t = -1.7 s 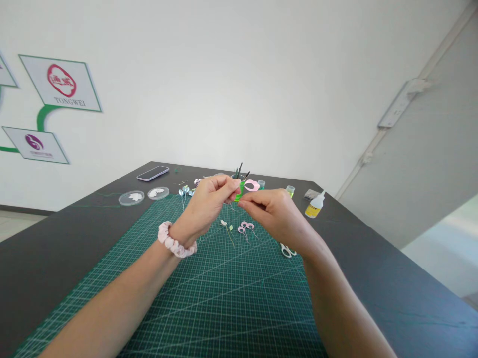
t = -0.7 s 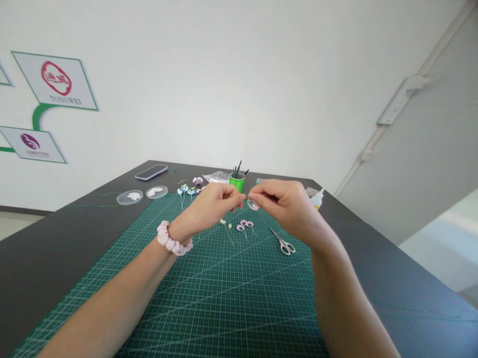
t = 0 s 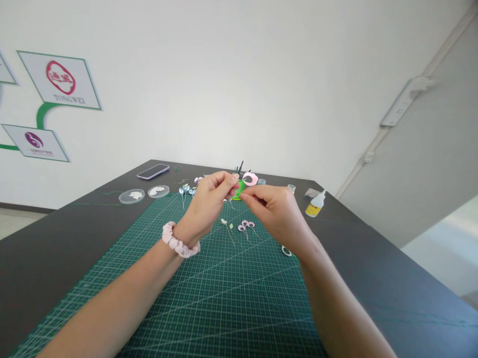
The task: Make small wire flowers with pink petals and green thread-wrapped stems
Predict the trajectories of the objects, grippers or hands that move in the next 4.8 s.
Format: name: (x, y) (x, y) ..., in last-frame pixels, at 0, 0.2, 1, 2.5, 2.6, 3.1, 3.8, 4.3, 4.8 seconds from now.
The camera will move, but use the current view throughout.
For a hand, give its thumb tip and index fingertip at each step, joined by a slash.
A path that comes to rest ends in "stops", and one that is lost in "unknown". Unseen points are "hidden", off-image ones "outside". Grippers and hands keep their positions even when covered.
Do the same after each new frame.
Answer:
pink petal loop on a wire stem: (249, 180) (251, 179) (246, 172) (249, 175) (253, 180) (251, 197) (250, 199) (247, 193) (254, 175)
left hand: (239, 176)/(236, 194) (242, 177)/(237, 196) (242, 181)/(239, 188) (239, 174)/(246, 193) (243, 181)/(247, 186) (256, 202)/(251, 205) (255, 210)/(248, 208) (257, 201)/(248, 206) (257, 197)/(254, 196)
right hand: (243, 195)/(251, 215) (243, 193)/(243, 210) (246, 181)/(249, 187) (243, 178)/(249, 186) (246, 186)/(253, 192) (249, 209)/(255, 208) (253, 209)/(260, 211) (251, 206)/(262, 211) (252, 184)/(256, 190)

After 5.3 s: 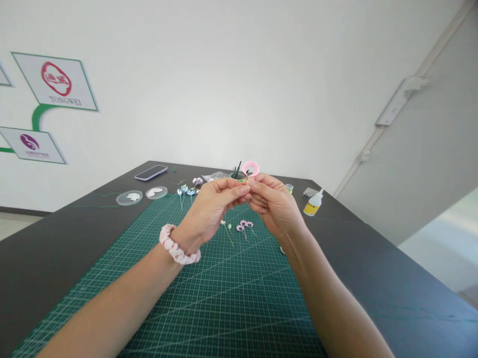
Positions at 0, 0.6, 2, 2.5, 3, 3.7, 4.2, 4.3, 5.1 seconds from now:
left hand: (252, 187)/(247, 194) (247, 186)/(245, 190) (247, 184)/(247, 190) (247, 183)/(248, 190) (245, 181)/(247, 190) (244, 182)/(248, 192) (245, 181)/(247, 194) (245, 181)/(247, 194) (249, 188)/(245, 190)
right hand: (246, 180)/(251, 187) (247, 178)/(248, 183) (244, 179)/(246, 185) (245, 179)/(245, 182) (243, 178)/(244, 182) (244, 179)/(242, 182) (242, 178)/(244, 184) (242, 178)/(245, 186) (243, 179)/(242, 183)

